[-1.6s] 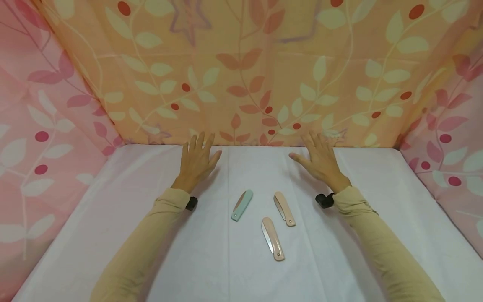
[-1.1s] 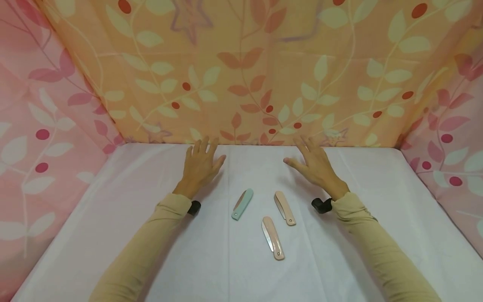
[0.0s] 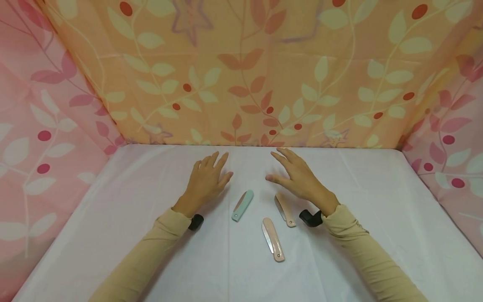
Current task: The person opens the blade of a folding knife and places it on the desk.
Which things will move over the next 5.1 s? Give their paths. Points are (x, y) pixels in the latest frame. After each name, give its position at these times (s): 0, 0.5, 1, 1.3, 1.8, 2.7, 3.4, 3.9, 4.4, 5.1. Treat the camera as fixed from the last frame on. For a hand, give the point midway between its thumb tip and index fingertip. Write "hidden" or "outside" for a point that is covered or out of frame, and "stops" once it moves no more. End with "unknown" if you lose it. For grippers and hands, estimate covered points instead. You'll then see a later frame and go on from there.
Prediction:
left hand: (228, 164) (231, 172) (236, 177) (237, 180) (239, 190) (237, 210) (239, 210) (240, 209) (243, 203) (242, 198)
right hand: (269, 166) (262, 172) (255, 181) unknown

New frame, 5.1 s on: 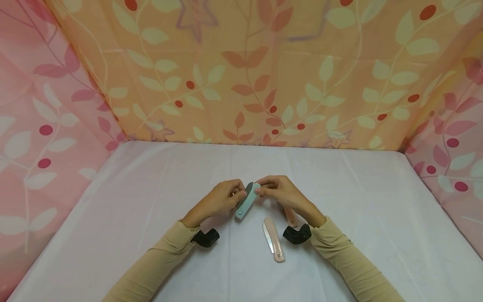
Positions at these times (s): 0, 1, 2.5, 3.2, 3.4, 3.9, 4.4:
left hand: (244, 197) (244, 192) (237, 186) (234, 182) (234, 182) (239, 183) (237, 185)
right hand: (255, 189) (257, 187) (263, 183) (261, 185) (260, 187) (257, 194) (259, 190)

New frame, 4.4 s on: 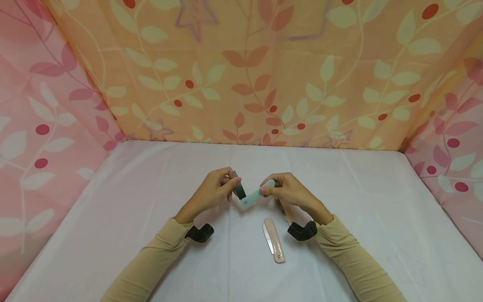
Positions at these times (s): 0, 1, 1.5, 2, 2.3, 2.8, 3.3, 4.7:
mint green folding knife: (252, 198) (257, 179) (259, 170) (258, 169) (258, 168) (256, 169) (260, 167) (263, 165)
left hand: (237, 185) (231, 175) (231, 170) (230, 170) (230, 170) (229, 168) (231, 159) (239, 161)
right hand: (259, 191) (269, 174) (272, 166) (272, 166) (272, 166) (271, 169) (278, 168) (285, 166)

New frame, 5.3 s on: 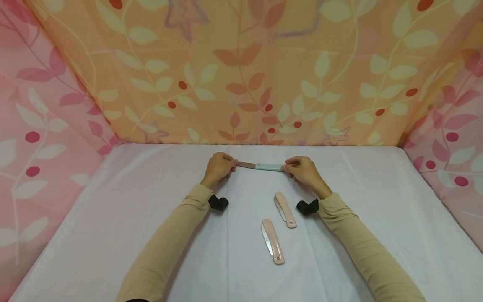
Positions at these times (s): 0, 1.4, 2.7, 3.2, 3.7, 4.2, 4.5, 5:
left hand: (235, 163) (256, 178) (276, 199) (277, 199) (279, 197) (281, 201) (286, 206) (281, 199)
right hand: (284, 165) (284, 182) (289, 215) (289, 215) (288, 212) (289, 204) (292, 198) (298, 191)

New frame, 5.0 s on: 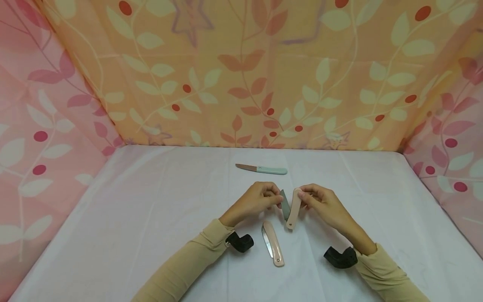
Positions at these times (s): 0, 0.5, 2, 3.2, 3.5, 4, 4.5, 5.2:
pale pink folding knife: (293, 212) (293, 209) (294, 207) (292, 207) (293, 205) (289, 200) stops
left hand: (282, 200) (284, 197) (279, 196) (278, 193) (275, 191) (270, 185) (267, 182) (266, 182)

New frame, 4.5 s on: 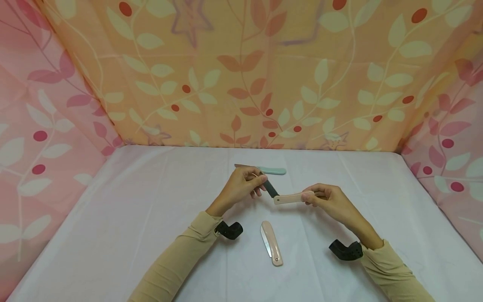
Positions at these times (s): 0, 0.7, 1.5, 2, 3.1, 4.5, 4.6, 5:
pale pink folding knife: (285, 199) (285, 198) (287, 192) (288, 186) (274, 190) (262, 181) stops
left hand: (266, 182) (265, 181) (261, 184) (259, 189) (248, 186) (233, 178) stops
right hand: (303, 197) (302, 195) (307, 188) (309, 184) (294, 193) (287, 180) stops

